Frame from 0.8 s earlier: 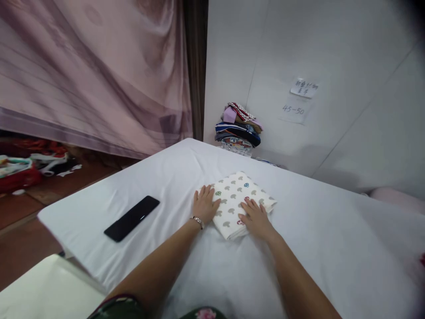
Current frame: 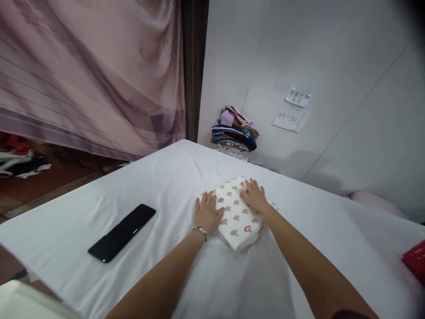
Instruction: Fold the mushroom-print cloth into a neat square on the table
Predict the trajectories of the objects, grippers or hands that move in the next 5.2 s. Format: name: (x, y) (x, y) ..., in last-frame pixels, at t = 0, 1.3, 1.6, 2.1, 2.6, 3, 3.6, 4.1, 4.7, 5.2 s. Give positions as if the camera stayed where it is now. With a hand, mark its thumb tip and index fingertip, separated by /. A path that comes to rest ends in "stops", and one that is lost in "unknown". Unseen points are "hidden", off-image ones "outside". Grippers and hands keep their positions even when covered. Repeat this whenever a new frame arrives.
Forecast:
white mushroom-print cloth: (237, 209) (239, 211) (244, 219) (248, 225) (250, 225) (252, 233) (254, 240) stops
left hand: (222, 208)/(217, 196) (221, 207)/(216, 196) (220, 204)/(211, 192) (221, 221)/(213, 205) (223, 241)/(213, 219) (217, 243)/(211, 220) (240, 249)/(239, 228) (240, 251)/(240, 230) (228, 239)/(225, 219) (227, 223)/(221, 222)
right hand: (240, 190)/(245, 182) (260, 204)/(268, 202) (270, 220)/(277, 222) (279, 225)/(279, 225) (278, 228)/(281, 223) (282, 244)/(284, 231) (258, 258)/(254, 234) (256, 230)/(254, 211) (269, 219)/(274, 209) (280, 238)/(280, 231)

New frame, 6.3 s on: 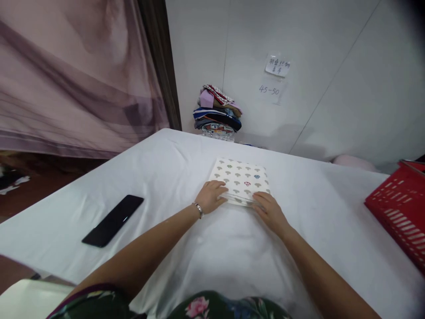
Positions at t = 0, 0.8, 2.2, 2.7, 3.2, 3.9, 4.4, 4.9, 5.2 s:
left hand: (225, 196)/(228, 190) (232, 192)/(232, 195) (233, 198)/(234, 195) (234, 196)/(234, 194) (234, 200)/(234, 196) (235, 196)/(233, 195) (224, 192)/(228, 192) (227, 196)/(231, 196) (225, 197)/(231, 195)

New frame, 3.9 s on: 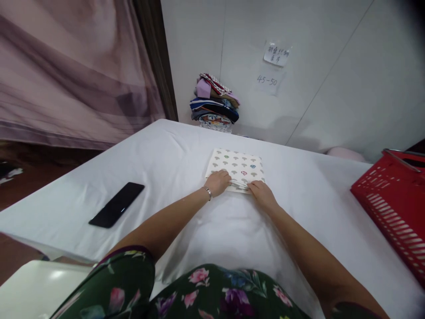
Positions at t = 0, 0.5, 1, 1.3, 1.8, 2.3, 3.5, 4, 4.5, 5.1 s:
left hand: (231, 183)/(229, 182) (221, 180)/(225, 180) (224, 183)/(227, 184) (222, 184)/(227, 182) (212, 183)/(217, 180) (222, 192)/(227, 182) (219, 180)/(226, 178) (216, 184)/(225, 180) (216, 179)/(219, 177) (213, 172)/(208, 166)
right hand: (250, 189)/(246, 187) (251, 189)/(248, 187) (257, 190)/(251, 186) (257, 191)/(251, 188) (258, 192)/(252, 188) (253, 196)/(251, 188) (248, 191)/(245, 187) (249, 193)/(246, 189) (242, 180)/(243, 172) (248, 171)/(253, 165)

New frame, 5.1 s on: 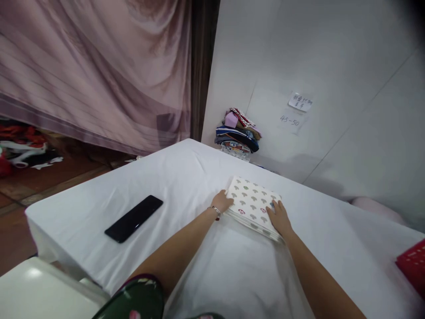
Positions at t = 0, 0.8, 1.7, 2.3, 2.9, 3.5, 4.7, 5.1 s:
white mushroom-print cloth: (254, 206) (273, 232) (271, 233) (271, 230) (265, 230) (241, 210) stops
left hand: (232, 201)/(226, 192) (251, 236)/(246, 230) (244, 216)/(243, 220) (246, 219)/(242, 218) (243, 220)/(241, 219) (223, 189)/(221, 184) (256, 243)/(256, 239) (259, 248)/(262, 242)
right hand: (268, 207)/(272, 201) (293, 226)/(299, 217) unknown

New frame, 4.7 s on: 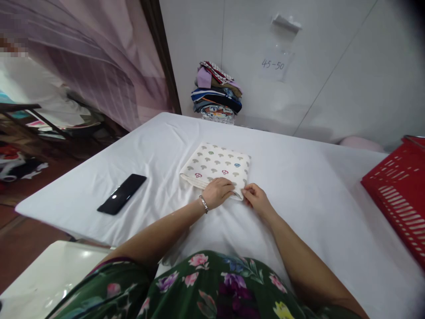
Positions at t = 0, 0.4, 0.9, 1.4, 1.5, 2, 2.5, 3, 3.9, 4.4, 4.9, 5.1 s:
left hand: (234, 192)/(235, 190) (237, 196)/(239, 191) (233, 192)/(237, 185) (233, 196)/(238, 191) (234, 197)/(238, 193) (221, 194)/(223, 187) (184, 178)/(190, 172) (180, 179)/(180, 175) (191, 182)/(191, 184) (190, 184)/(189, 184) (181, 176)/(184, 171) (188, 175)/(193, 171)
right hand: (242, 191)/(245, 193) (242, 190)/(245, 191) (247, 188)/(248, 188) (244, 193)/(245, 193) (245, 192)/(246, 192) (238, 203)/(233, 195) stops

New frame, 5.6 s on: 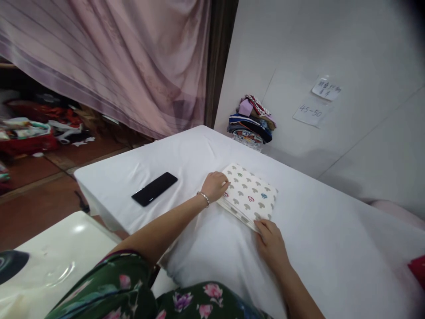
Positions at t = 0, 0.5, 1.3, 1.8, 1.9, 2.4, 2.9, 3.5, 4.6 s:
white mushroom-print cloth: (247, 194) (242, 196) (243, 198) (242, 196) (242, 196) (245, 195) (262, 197) stops
left hand: (229, 183)/(229, 185) (235, 193)/(234, 184) (242, 175)/(237, 166) (234, 172)/(228, 166) unknown
right hand: (259, 233)/(254, 223) (261, 198)/(258, 193) (259, 194)/(264, 187) (263, 195)/(270, 190) (268, 198)/(276, 195) (271, 209)/(276, 199) (294, 214)/(297, 211) (247, 210)/(247, 199) (239, 213)/(244, 196)

